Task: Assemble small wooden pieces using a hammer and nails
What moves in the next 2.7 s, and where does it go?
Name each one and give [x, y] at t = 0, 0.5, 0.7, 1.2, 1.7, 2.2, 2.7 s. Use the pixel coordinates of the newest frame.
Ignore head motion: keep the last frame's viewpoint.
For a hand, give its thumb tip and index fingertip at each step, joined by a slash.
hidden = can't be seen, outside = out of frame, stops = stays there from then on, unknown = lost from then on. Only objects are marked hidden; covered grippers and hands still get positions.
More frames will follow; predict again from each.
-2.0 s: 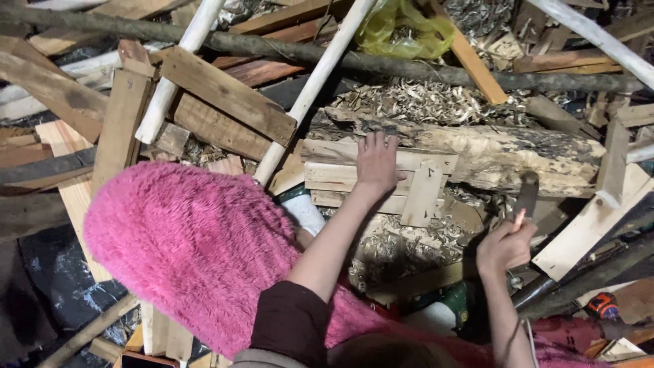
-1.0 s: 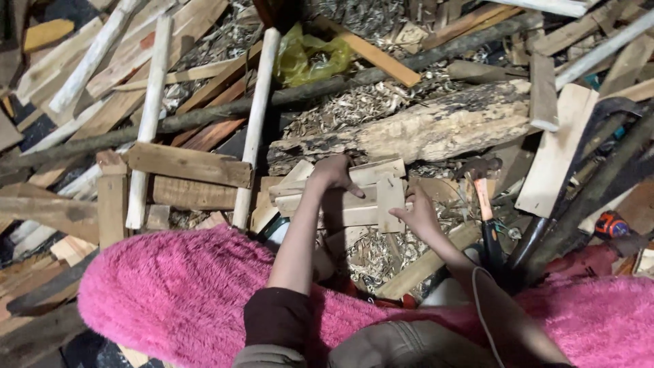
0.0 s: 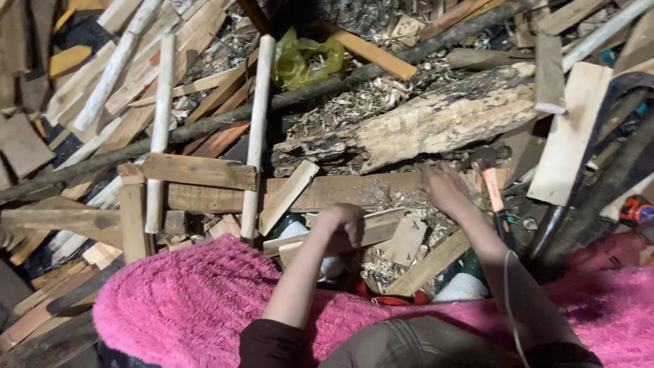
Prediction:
wooden slat with nailed crosspiece: [401, 242] [401, 242] [401, 242] [401, 242] [401, 242] [401, 242] [416, 254]
pair of pale wooden slats: [337, 235] [339, 242] [341, 239] [350, 236] [336, 219] [342, 197] [357, 200]
long wide brown plank: [342, 191] [338, 193] [340, 189] [337, 143] [333, 146] [349, 142] [349, 142]
left hand: [352, 253]/[360, 232] [358, 246]/[366, 233] [359, 244]/[363, 234] [354, 252]/[360, 237] [348, 229]/[341, 216] [350, 202]/[343, 193] [368, 199]/[358, 188]
right hand: [426, 187]/[428, 182] [418, 188]/[428, 176] [421, 182]/[429, 170] [416, 114]/[420, 105] [417, 103]/[420, 83] [423, 223]/[424, 205] [427, 220]/[427, 215]

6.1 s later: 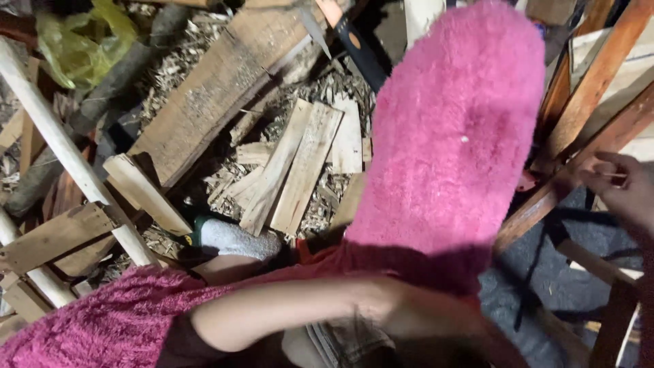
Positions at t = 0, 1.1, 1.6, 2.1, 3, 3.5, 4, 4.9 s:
wooden slat with nailed crosspiece: [342, 143] [342, 143] [342, 143] [342, 143] [365, 121] [351, 127] [344, 101] [361, 118]
pair of pale wooden slats: [293, 167] [293, 167] [293, 167] [293, 167] [312, 157] [271, 171] [217, 144] [265, 176]
left hand: [459, 312]/[516, 313] [277, 125]/[300, 104] [233, 114]/[252, 94] [297, 153]/[282, 146] [326, 156]/[320, 149] [289, 171]/[281, 159] [239, 148]/[235, 149] [319, 148]/[315, 96]

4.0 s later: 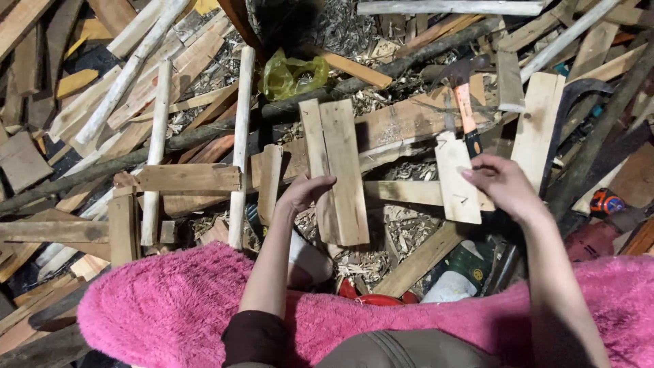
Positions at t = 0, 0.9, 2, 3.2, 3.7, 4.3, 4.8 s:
claw hammer with orange and black handle: [468, 121] [468, 121] [465, 122] [445, 158] [433, 150] [444, 155] [433, 158]
wooden slat with nailed crosspiece: [441, 191] [464, 211] [371, 164] [370, 156] [370, 156] [374, 156] [376, 159]
pair of pale wooden slats: [335, 172] [370, 219] stops
left hand: [331, 181]/[326, 180] [416, 215]/[423, 177] [378, 154]/[382, 156] [382, 159]/[382, 173] [382, 158]/[382, 170] [386, 158]/[386, 170] [388, 155]/[388, 168]
right hand: [464, 176]/[467, 170] [502, 193]/[495, 184] [451, 169]/[470, 163] [431, 179]/[440, 172] [421, 174]/[429, 179] [427, 171]/[432, 177] [416, 174]/[419, 181]

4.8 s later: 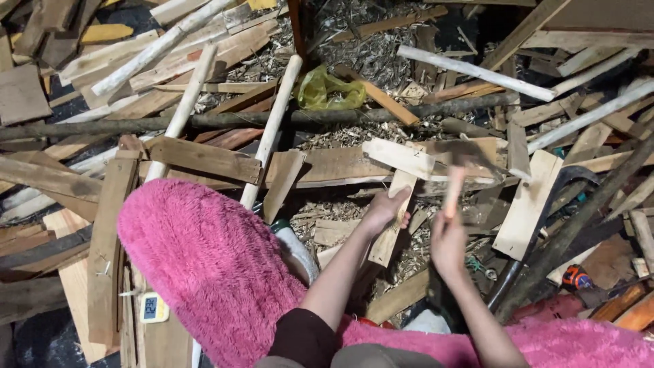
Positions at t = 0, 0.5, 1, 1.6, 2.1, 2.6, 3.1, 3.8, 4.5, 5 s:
claw hammer with orange and black handle: [453, 199] [448, 199] [433, 198] [434, 197] [425, 193] [436, 188] [496, 192] [457, 205] [461, 208] [462, 209]
wooden slat with nailed crosspiece: [400, 189] [396, 191] [393, 193] [392, 198] [394, 188] [393, 186] [395, 192] [386, 176] [403, 173] [390, 191]
left hand: [409, 189]/[404, 201] [404, 187]/[399, 201] [401, 190]/[397, 204] [399, 196]/[395, 208] [393, 192]/[388, 201] [401, 186]/[397, 197] [402, 191]/[398, 206] [390, 158]/[395, 181] [408, 179]/[403, 189] [400, 195]/[394, 193]
right hand: [435, 210]/[433, 218] [442, 204]/[438, 210] [426, 218]/[429, 224] [424, 214]/[429, 222] [423, 214]/[424, 220] [428, 204]/[430, 215] [476, 201]/[477, 211] [450, 215]/[450, 230] [459, 211]/[447, 223] [453, 212]/[449, 222]

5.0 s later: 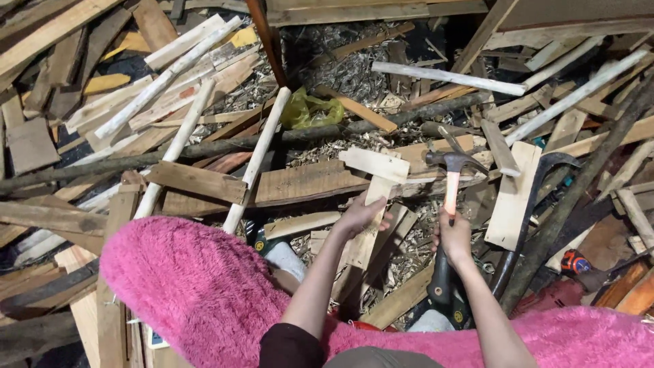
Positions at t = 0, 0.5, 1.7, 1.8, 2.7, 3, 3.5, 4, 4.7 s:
claw hammer with orange and black handle: [450, 204] [431, 207] [446, 189] [460, 192] [422, 192] [433, 181] [439, 172] [434, 173] [418, 189]
wooden slat with nailed crosspiece: [377, 194] [382, 207] [381, 198] [380, 190] [383, 186] [383, 189] stops
left hand: [386, 197]/[381, 196] [386, 206]/[385, 218] [385, 201]/[382, 210] [377, 188]/[381, 202] [382, 202]/[376, 212] [382, 200]/[381, 220] [379, 196]/[378, 216] [382, 199]/[380, 219] [380, 203]/[378, 223]
right hand: [441, 209]/[438, 219] [426, 222]/[429, 221] [442, 201]/[452, 176] [452, 201]/[459, 181] [423, 208]/[424, 186] [426, 202]/[433, 181] [429, 197]/[439, 166] [423, 200]/[425, 176] [419, 207]/[417, 192]

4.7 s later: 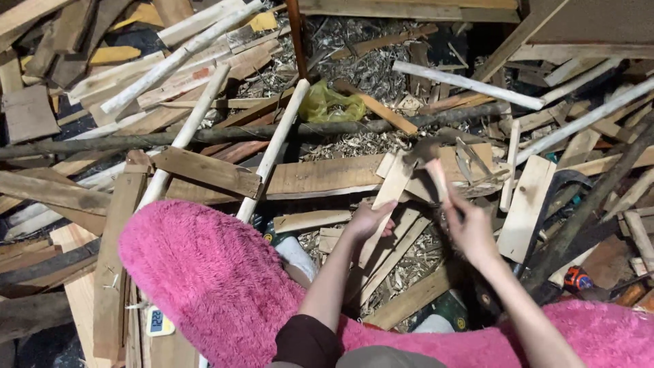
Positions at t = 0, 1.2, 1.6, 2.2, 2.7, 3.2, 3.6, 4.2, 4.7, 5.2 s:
claw hammer with orange and black handle: [441, 189] [472, 172] [453, 188] [476, 228] [480, 274] stops
wooden slat with nailed crosspiece: [393, 189] [395, 185] [397, 185] [423, 151] [445, 154] [477, 185] [478, 186] [468, 175] [439, 181] [438, 180]
left hand: [394, 201]/[390, 221] [397, 198]/[391, 217] [395, 197]/[388, 211] [428, 203]/[416, 179] [448, 200]/[422, 172] [462, 230]/[450, 209] [459, 235]/[449, 210] [454, 228]/[440, 200] [435, 213]/[452, 210] [426, 196]/[443, 207]
right hand: [440, 208]/[439, 193] [461, 187]/[463, 196] [445, 203]/[447, 211] [461, 241]/[465, 246] [506, 201]/[494, 168] [579, 179]/[546, 173] [567, 175]/[552, 179] [571, 176]/[544, 157] [470, 171]/[466, 169] [476, 174]/[472, 170]

